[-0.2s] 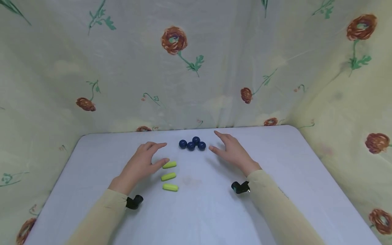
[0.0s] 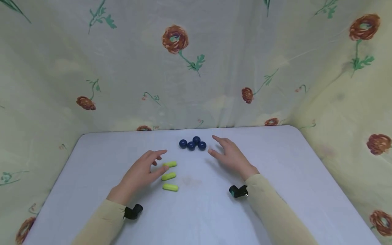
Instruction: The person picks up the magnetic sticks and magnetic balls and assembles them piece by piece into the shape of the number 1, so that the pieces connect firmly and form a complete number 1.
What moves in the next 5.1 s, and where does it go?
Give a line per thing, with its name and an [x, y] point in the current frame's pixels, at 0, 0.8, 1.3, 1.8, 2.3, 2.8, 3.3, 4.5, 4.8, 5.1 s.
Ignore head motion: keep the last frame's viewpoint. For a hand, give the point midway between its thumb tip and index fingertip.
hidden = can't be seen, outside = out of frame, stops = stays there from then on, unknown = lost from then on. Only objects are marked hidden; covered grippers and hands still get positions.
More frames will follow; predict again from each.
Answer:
dark blue magnetic ball: [202, 146] [202, 146] [202, 146] [202, 146] [205, 150] [212, 156] [213, 154] [212, 157] stops
yellow-green magnetic stick: [170, 187] [170, 187] [170, 187] [170, 188] [170, 188] [170, 188] [170, 187] [183, 183] [190, 180] [197, 176]
left hand: [174, 157] [176, 183] [176, 185] [176, 185] [176, 185] [176, 185] [176, 185] [189, 180] [196, 177] [202, 173]
right hand: [213, 142] [209, 144] [205, 143] [205, 145] [206, 147] [214, 153] stops

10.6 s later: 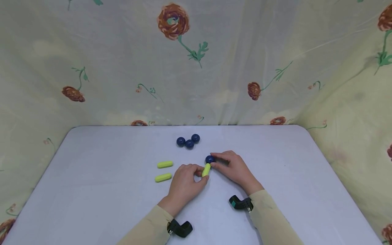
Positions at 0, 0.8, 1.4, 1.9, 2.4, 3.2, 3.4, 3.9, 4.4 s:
left hand: [209, 170] [210, 172] [210, 171] [211, 171] [211, 171] [186, 151] [178, 149] [178, 144] [185, 139]

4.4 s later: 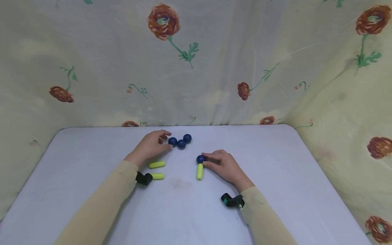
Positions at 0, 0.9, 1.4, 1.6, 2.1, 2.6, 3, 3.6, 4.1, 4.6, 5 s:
dark blue magnetic ball: [173, 142] [167, 142] [166, 146] [166, 149] [167, 156] [170, 163] [175, 170] [181, 179] [182, 181] [184, 186] [188, 186]
left hand: [177, 140] [175, 141] [174, 145] [174, 147] [175, 154] [178, 161] [182, 168] [188, 175] [188, 179] [191, 183] [194, 183]

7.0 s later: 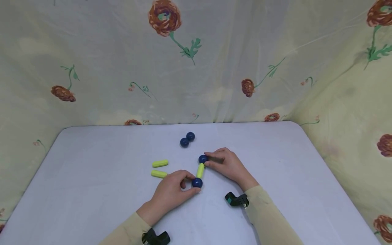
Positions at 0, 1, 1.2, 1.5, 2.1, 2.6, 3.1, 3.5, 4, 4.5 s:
yellow-green magnetic stick: [159, 174] [159, 174] [159, 174] [159, 174] [159, 174] [159, 175] [161, 179] [167, 184] [173, 186] [176, 186]
left hand: [202, 180] [200, 179] [200, 179] [197, 177] [170, 169] [168, 173] [169, 177] [174, 180] [180, 182] [184, 182]

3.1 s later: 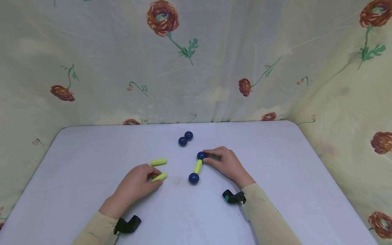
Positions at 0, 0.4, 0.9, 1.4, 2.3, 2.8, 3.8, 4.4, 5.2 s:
yellow-green magnetic stick: [159, 178] [165, 182] [171, 184] [174, 184] [182, 189] [187, 189] [186, 188] stops
left hand: [168, 175] [173, 179] [179, 181] [182, 181] [188, 187] [191, 188] [191, 185] stops

